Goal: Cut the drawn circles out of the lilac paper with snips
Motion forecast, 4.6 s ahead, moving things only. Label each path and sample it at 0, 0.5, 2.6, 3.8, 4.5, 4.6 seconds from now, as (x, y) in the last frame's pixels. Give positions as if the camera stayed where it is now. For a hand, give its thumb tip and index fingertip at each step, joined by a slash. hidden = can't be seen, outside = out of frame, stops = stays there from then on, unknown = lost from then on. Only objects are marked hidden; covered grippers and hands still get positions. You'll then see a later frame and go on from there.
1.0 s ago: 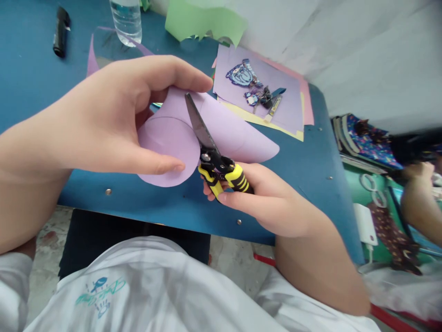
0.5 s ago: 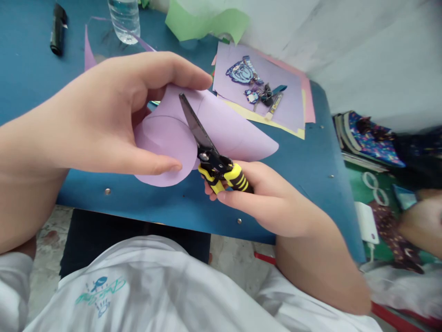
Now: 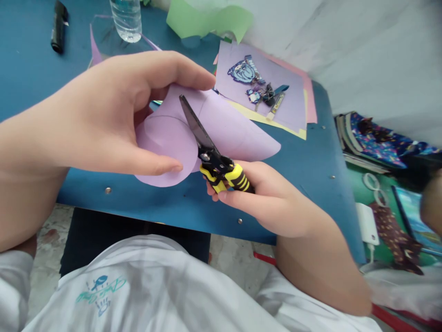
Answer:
lilac paper sheet with drawn circles: (228, 126) (226, 125) (227, 110) (242, 90) (238, 50) (241, 50)
lilac paper circle: (166, 149) (165, 148) (170, 126) (170, 132) (165, 134) (165, 134)
left hand: (177, 182)/(217, 86) (172, 175)/(216, 83) (196, 164)/(213, 66) (181, 172)/(223, 72) (175, 168)/(226, 78) (174, 173)/(231, 81)
right hand: (213, 194)/(219, 196) (214, 191)/(219, 192) (213, 194)/(204, 183) (211, 190)/(208, 188) (213, 191)/(209, 186) (213, 191)/(208, 183)

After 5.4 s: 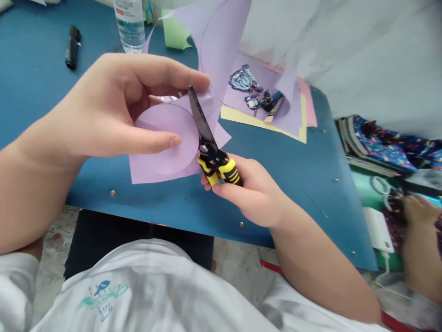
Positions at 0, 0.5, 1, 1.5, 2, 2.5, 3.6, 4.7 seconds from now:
yellow and black snips: (211, 154) (210, 153) (205, 163) (206, 165) (205, 167) stops
lilac paper sheet with drawn circles: (221, 60) (212, 57) (222, 65) (220, 68) (209, 84) (209, 85) (214, 101) (232, 121)
lilac paper circle: (166, 136) (167, 134) (161, 143) (159, 146) (157, 154) (156, 161) (155, 164) (154, 166)
left hand: (196, 147)/(211, 83) (190, 142)/(214, 90) (183, 141)/(211, 110) (177, 154)/(216, 117) (178, 150)/(204, 126) (174, 152)/(204, 126) (174, 159)/(201, 129) (163, 160)/(199, 134)
right hand: (212, 187)/(209, 185) (213, 186)/(206, 179) (209, 197)/(202, 192) (210, 198)/(200, 188) (209, 198)/(198, 189) (207, 199)/(201, 192) (207, 195)/(199, 189) (209, 194)/(204, 193)

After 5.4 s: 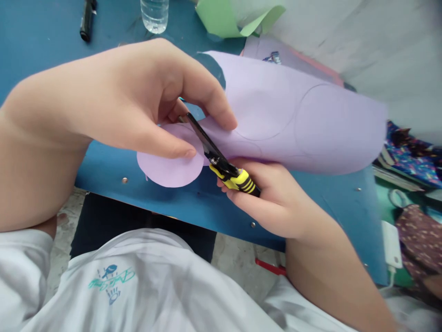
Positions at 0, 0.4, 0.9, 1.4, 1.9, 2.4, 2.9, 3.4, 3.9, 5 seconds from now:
yellow and black snips: (221, 166) (242, 145) (251, 127) (244, 130) (246, 133) stops
lilac paper sheet with drawn circles: (283, 115) (297, 76) (303, 85) (319, 66) (347, 53) (366, 37) (372, 33) (378, 28) (378, 27) (321, 49)
lilac paper circle: (171, 159) (201, 115) (220, 82) (214, 98) (213, 98) (213, 97) (211, 96) (211, 93) (211, 90) (208, 89)
left hand: (177, 156)/(227, 129) (226, 129)/(232, 66) (254, 85)/(220, 89) (227, 99)/(210, 112) (228, 99)/(199, 115) (226, 96)/(181, 113) (221, 102)/(194, 113) (222, 101)/(190, 114) (221, 99)/(189, 114) (220, 104)/(193, 108)
right hand: (229, 191)/(221, 188) (232, 175)/(227, 169) (234, 164)/(230, 156) (233, 166)/(228, 153) (237, 168)/(232, 154) (238, 167)/(230, 154) (239, 167)/(232, 157) (242, 166)/(232, 156) (242, 165)/(234, 153) (243, 167)/(237, 158)

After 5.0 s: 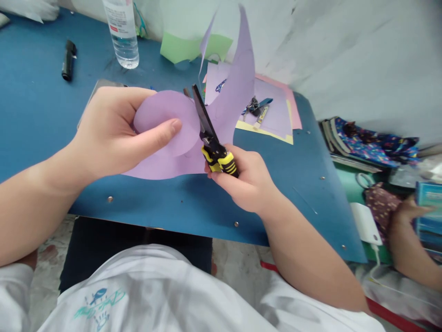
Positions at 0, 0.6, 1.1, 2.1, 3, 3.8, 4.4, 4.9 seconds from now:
lilac paper sheet with drawn circles: (231, 97) (225, 101) (198, 152) (197, 185) (223, 181) (191, 172) (176, 168) (176, 168)
lilac paper circle: (167, 124) (167, 122) (165, 120) (164, 122) (162, 120) (161, 118) (158, 109) (137, 97)
left hand: (178, 133)/(159, 137) (182, 132)/(156, 138) (175, 131)/(161, 133) (176, 123)/(167, 131) (176, 121)/(169, 125) (184, 122)/(173, 119) (173, 109)/(170, 104) (147, 107)/(131, 82)
right hand: (214, 175)/(208, 168) (213, 176)/(210, 168) (215, 176)/(213, 172) (217, 178)/(214, 175) (216, 177)/(217, 177) (217, 179)/(221, 179) (215, 175)/(220, 178) unknown

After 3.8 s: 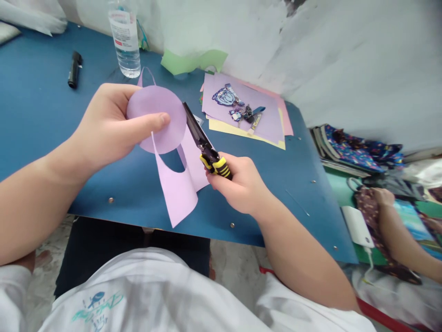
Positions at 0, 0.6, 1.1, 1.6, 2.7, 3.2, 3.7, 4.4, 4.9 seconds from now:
yellow and black snips: (208, 150) (208, 150) (213, 143) (217, 136) (225, 129) (209, 106) (228, 111) (246, 117) (245, 120)
lilac paper sheet with drawn circles: (185, 171) (171, 167) (171, 167) (171, 167) (171, 167) (171, 167) (171, 167) (187, 180) (191, 188)
lilac paper circle: (157, 119) (155, 112) (138, 102) (149, 111) (149, 111) (152, 112) (153, 112) (156, 112) (156, 112)
left hand: (178, 123)/(168, 121) (169, 113)/(166, 108) (146, 112)/(132, 89) (150, 109)/(142, 107) (148, 109)/(137, 103) (148, 103)/(146, 105) (157, 121)/(145, 111) (159, 157)/(161, 144) (170, 176)/(162, 141)

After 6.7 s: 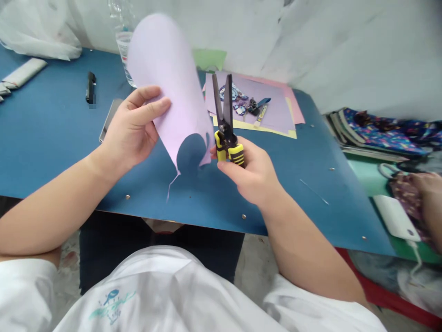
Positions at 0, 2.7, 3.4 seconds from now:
yellow and black snips: (226, 136) (211, 147) (213, 146)
lilac paper sheet with drawn circles: (171, 92) (135, 80) (143, 89)
left hand: (167, 104)/(159, 93) (189, 126)/(181, 90) (189, 150)/(174, 88)
right hand: (216, 164)/(214, 152) (201, 174)/(202, 169) (204, 174)/(204, 168)

